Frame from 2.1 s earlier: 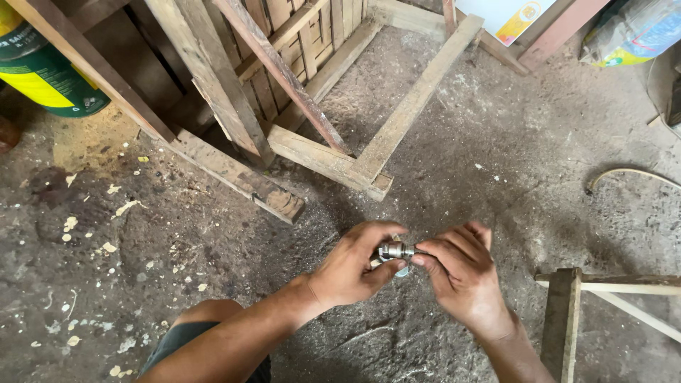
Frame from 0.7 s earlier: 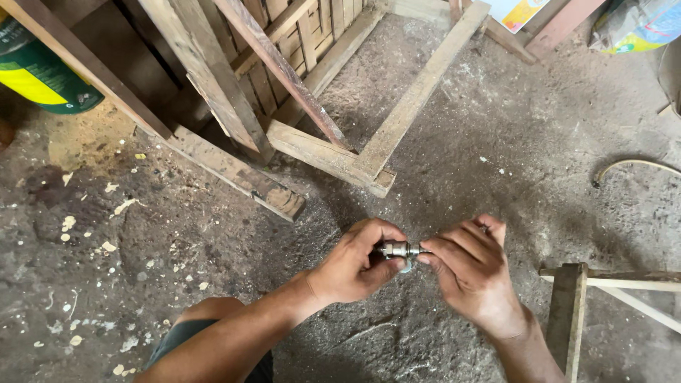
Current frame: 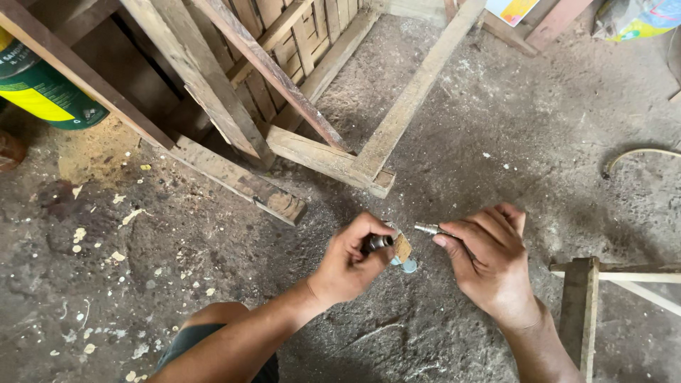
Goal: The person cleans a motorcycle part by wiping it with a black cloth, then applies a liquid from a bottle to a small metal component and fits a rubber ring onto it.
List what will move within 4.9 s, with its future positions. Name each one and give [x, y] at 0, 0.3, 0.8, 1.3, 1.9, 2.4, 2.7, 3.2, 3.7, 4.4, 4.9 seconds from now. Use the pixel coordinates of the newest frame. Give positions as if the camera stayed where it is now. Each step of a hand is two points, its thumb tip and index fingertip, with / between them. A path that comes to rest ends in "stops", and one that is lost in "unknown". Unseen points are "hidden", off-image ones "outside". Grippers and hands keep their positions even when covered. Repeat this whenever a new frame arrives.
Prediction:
cylindrical metal quick coupler: [380, 243] [383, 236] [388, 244] [390, 241] [393, 251] [392, 251] [384, 246] [338, 197] [330, 205] [337, 199] [339, 199]
small metal hose barb plug: [430, 229] [431, 230] [420, 236] [417, 241] [415, 253] [411, 252] [402, 245] [350, 191] [340, 199] [348, 189] [349, 188]
light blue bottle cap: [410, 266] [410, 266] [410, 266] [410, 266] [410, 266] [410, 266] [410, 266] [410, 266] [405, 252] [364, 207] [372, 206]
left hand: [391, 251]/[389, 238] [396, 261]/[385, 225] [399, 255]/[393, 241] [405, 258]/[401, 237] [407, 266]/[407, 248] [395, 257]/[396, 246] [391, 261]/[394, 226] [345, 204]/[343, 192] [327, 211]/[329, 197] [338, 204]/[335, 197] [341, 207]/[335, 193]
right hand: [436, 238]/[444, 234] [437, 239]/[445, 233] [428, 245]/[435, 239] [427, 248]/[431, 241] [418, 252]/[421, 252] [411, 251]/[416, 254] [399, 250]/[404, 246] [442, 218]/[452, 196] [404, 262]/[409, 245] [371, 222]/[362, 204] [372, 228]/[374, 193]

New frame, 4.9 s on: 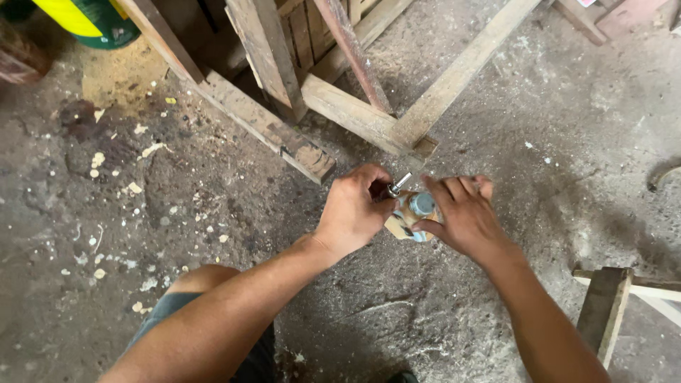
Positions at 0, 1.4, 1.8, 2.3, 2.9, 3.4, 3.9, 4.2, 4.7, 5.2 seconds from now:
cylindrical metal quick coupler: [388, 191] [392, 193] [393, 191] [434, 209] [453, 226] [449, 235] [449, 224] [455, 221] [457, 230] [443, 240]
small metal hose barb plug: [402, 181] [405, 185] [406, 181] [415, 190] [432, 210] [427, 225] [427, 210] [429, 211] [435, 218] [422, 231]
light blue bottle cap: [424, 203] [422, 206] [421, 204] [430, 204] [446, 204] stops
left hand: [390, 201]/[386, 185] [392, 202]/[390, 190] [396, 200]/[393, 185] [424, 207]/[425, 192] [416, 204]/[423, 205] [414, 219]/[422, 221] [416, 209]/[414, 214] [416, 210]/[412, 214] [428, 218]/[422, 223] [416, 225]/[415, 231]
right hand: [415, 225]/[423, 186] [420, 228]/[418, 201] [420, 222]/[418, 197] [417, 210]/[436, 189] [433, 220]/[449, 213] [425, 238]/[442, 218] [424, 228]/[441, 211] [432, 222]/[451, 208] [439, 231]/[453, 216] [422, 239]/[435, 223]

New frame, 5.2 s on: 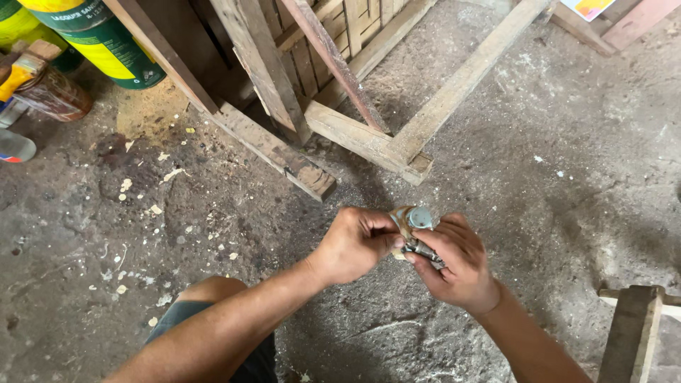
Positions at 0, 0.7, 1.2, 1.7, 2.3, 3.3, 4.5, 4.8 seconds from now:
cylindrical metal quick coupler: [426, 252] [425, 230] [437, 229] [433, 236] [443, 225] [427, 233] [426, 220] [421, 224]
small metal hose barb plug: [405, 245] [406, 221] [411, 224] [413, 233] [422, 225] [409, 231] [403, 219] [399, 220]
left hand: [400, 239]/[400, 245] [403, 220]/[400, 230] [402, 223]/[398, 232] [407, 232]/[404, 242] [410, 227]/[404, 237] [404, 229]/[399, 238] [398, 221]/[392, 226] [390, 219]/[389, 224]
right hand: [407, 252]/[415, 235] [409, 240]/[418, 215] [420, 231]/[429, 216] [420, 240]/[424, 223] [419, 232]/[436, 209] [414, 240]/[422, 225] [416, 233]/[428, 208] [410, 233]/[418, 213]

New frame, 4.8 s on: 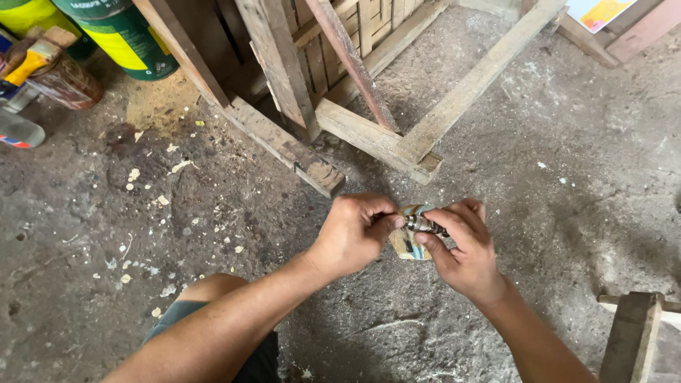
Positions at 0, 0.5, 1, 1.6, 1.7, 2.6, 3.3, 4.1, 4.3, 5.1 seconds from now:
cylindrical metal quick coupler: [427, 226] [386, 210] [392, 206] [361, 227] [312, 227] hidden hidden hidden hidden hidden
stained plastic oil bottle: [410, 239] [410, 239] [430, 239] [416, 224] [414, 236] outside outside hidden hidden hidden
light blue bottle cap: [425, 211] [425, 211] [455, 219] [434, 202] [425, 218] hidden outside hidden hidden hidden
left hand: [397, 219]/[396, 224] [382, 210]/[374, 212] [382, 203]/[376, 209] [356, 224]/[348, 232] [307, 219]/[306, 230] outside [22, 70]/[25, 67] outside outside [562, 124]/[544, 82]
right hand: [415, 234]/[425, 214] [426, 247]/[463, 223] [419, 250]/[455, 233] [421, 251]/[446, 247] [415, 258]/[442, 254] [51, 247]/[69, 223] [149, 288]/[168, 275] outside outside outside

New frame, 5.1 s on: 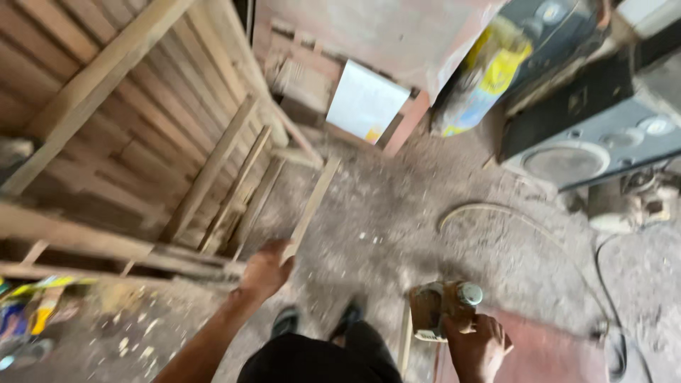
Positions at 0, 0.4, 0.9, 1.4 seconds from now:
stained plastic oil bottle: [439, 311] [471, 209] [415, 76] [327, 15]
light blue bottle cap: [469, 294] [482, 184] [423, 54] outside
left hand: [292, 256]/[287, 238] [360, 193]/[353, 178] [363, 101]/[351, 90] [325, 47]/[311, 37]
right hand: [447, 318]/[470, 321] [475, 210]/[494, 209] [422, 79]/[437, 71] [328, 12]/outside

